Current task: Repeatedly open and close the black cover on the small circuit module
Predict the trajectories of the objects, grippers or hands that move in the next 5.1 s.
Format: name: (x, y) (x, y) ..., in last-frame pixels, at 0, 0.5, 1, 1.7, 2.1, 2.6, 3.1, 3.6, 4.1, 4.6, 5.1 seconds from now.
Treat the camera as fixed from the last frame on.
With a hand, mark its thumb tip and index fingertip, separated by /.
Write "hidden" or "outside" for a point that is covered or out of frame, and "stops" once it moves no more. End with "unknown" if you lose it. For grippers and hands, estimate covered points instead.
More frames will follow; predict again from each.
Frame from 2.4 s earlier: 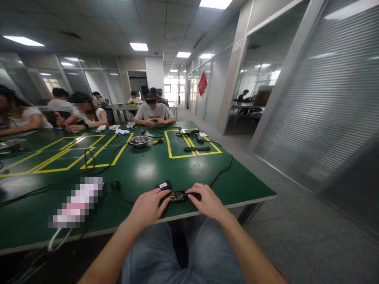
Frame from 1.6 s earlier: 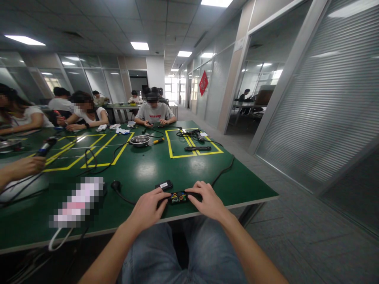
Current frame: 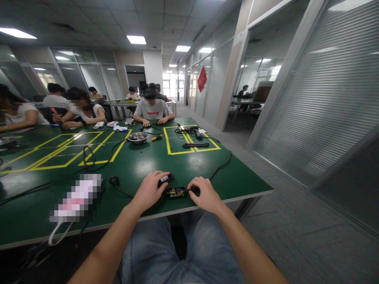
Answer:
black cover with white label: (166, 179) (178, 190) (166, 178) (166, 182) (166, 182) (165, 182) (174, 189) (178, 191) (169, 180) stops
left hand: (165, 183)/(170, 175) (177, 197)/(182, 188) (165, 182)/(167, 179) (169, 196)/(170, 192) (162, 194)/(164, 196) (164, 184)/(167, 178) (175, 193)/(181, 183) (178, 196)/(182, 189) (166, 182)/(167, 185) (171, 194)/(171, 190) (163, 194)/(165, 196)
right hand: (190, 192)/(187, 191) (190, 192)/(187, 191) (189, 191)/(185, 190) (182, 196)/(180, 187) (188, 189)/(186, 190) (187, 189)/(187, 192) (189, 190)/(187, 190) (190, 190)/(187, 191) (186, 190)/(185, 189) (180, 195)/(180, 186) (189, 189)/(188, 190)

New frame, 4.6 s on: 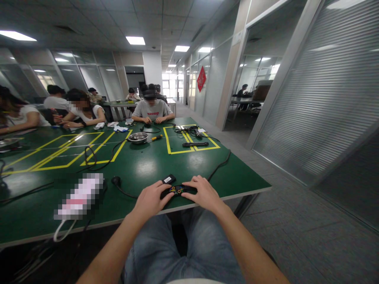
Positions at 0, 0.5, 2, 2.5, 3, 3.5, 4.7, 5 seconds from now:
black cover with white label: (169, 180) (169, 180) (179, 189) (169, 181) stops
left hand: (172, 193)/(172, 188) (164, 193)/(166, 194) (176, 193)/(181, 188) (164, 183)/(168, 183) (169, 190)/(171, 190) (168, 191)/(171, 189) (166, 190)/(170, 190) (165, 192)/(167, 195)
right hand: (181, 194)/(181, 185) (189, 187)/(189, 189) (191, 188)/(189, 188) (191, 188)/(188, 188) (190, 188)/(188, 188) (190, 189)/(187, 188) (188, 187)/(185, 187) (189, 187)/(190, 192)

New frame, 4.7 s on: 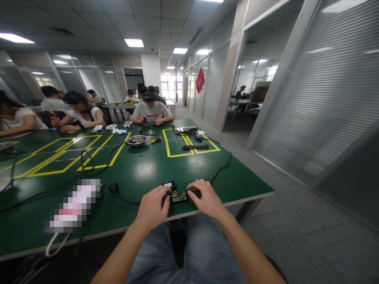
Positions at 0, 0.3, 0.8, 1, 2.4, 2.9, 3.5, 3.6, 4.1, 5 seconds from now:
black cover with white label: (169, 186) (169, 186) (169, 186) (169, 186) (169, 184) (169, 184) (169, 180) (173, 185) (179, 193) (167, 181)
left hand: (166, 196)/(171, 195) (165, 198)/(167, 201) (166, 196)/(168, 200) (164, 189)/(169, 186) (170, 195)/(171, 192) (164, 195)/(166, 198) (169, 184)/(174, 178) (173, 188)/(178, 180) (177, 195)/(182, 189) (173, 197)/(173, 191)

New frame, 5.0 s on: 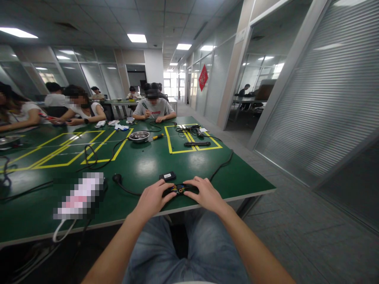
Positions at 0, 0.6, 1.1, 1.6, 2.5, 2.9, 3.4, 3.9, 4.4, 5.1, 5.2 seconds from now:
black cover with white label: (168, 177) (168, 177) (170, 176) (179, 188) (168, 180) (168, 180) (169, 180) (180, 188) (181, 188) (168, 179) (168, 178)
left hand: (174, 193)/(174, 187) (167, 190)/(168, 194) (169, 179)/(173, 174) (176, 190)/(182, 185) (173, 192)/(173, 184) (164, 187)/(165, 192) (166, 183)/(170, 180) (180, 191)/(184, 186) (181, 193)/(185, 186) (168, 179)/(170, 180) (171, 185)/(172, 184)
right hand: (184, 192)/(182, 184) (188, 187)/(188, 189) (191, 188)/(187, 187) (191, 188)/(187, 187) (185, 192)/(182, 182) (191, 185)/(191, 189) (190, 186)/(192, 190) (192, 185)/(191, 188) (192, 186)/(192, 189) (184, 190)/(183, 185) (184, 191)/(182, 185)

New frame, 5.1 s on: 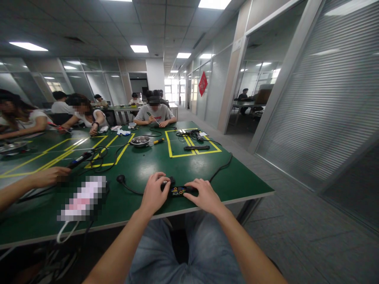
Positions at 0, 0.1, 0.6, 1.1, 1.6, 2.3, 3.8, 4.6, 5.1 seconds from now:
black cover with white label: (168, 182) (168, 181) (168, 181) (168, 181) (168, 181) (168, 182) (180, 192) stops
left hand: (168, 182)/(170, 183) (171, 188)/(172, 187) (175, 197)/(175, 190) (175, 197)/(174, 190) (166, 193)/(168, 195) (164, 186)/(167, 180) (174, 196)/(181, 189) stops
right hand: (184, 194)/(183, 188) (183, 194)/(182, 188) (183, 195)/(181, 188) (184, 195)/(182, 187) (191, 189)/(189, 192) stops

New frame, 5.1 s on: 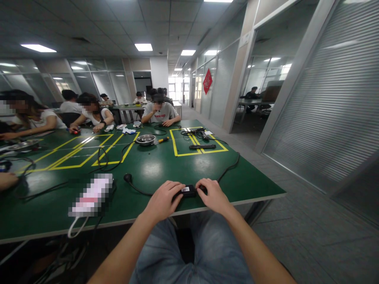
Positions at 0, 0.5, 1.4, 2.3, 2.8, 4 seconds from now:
black cover with white label: (187, 190) (187, 190) (174, 181) (173, 181) (185, 191) (175, 180)
left hand: (180, 194)/(187, 188) (181, 194)/(189, 189) (179, 194)/(180, 189) (171, 183)/(174, 180) (179, 192)/(187, 185) (171, 181)/(172, 181)
right hand: (198, 189)/(195, 191) (198, 189)/(195, 191) (190, 194)/(188, 187) (194, 188)/(195, 190) (196, 188)/(194, 189) (191, 191)/(191, 185)

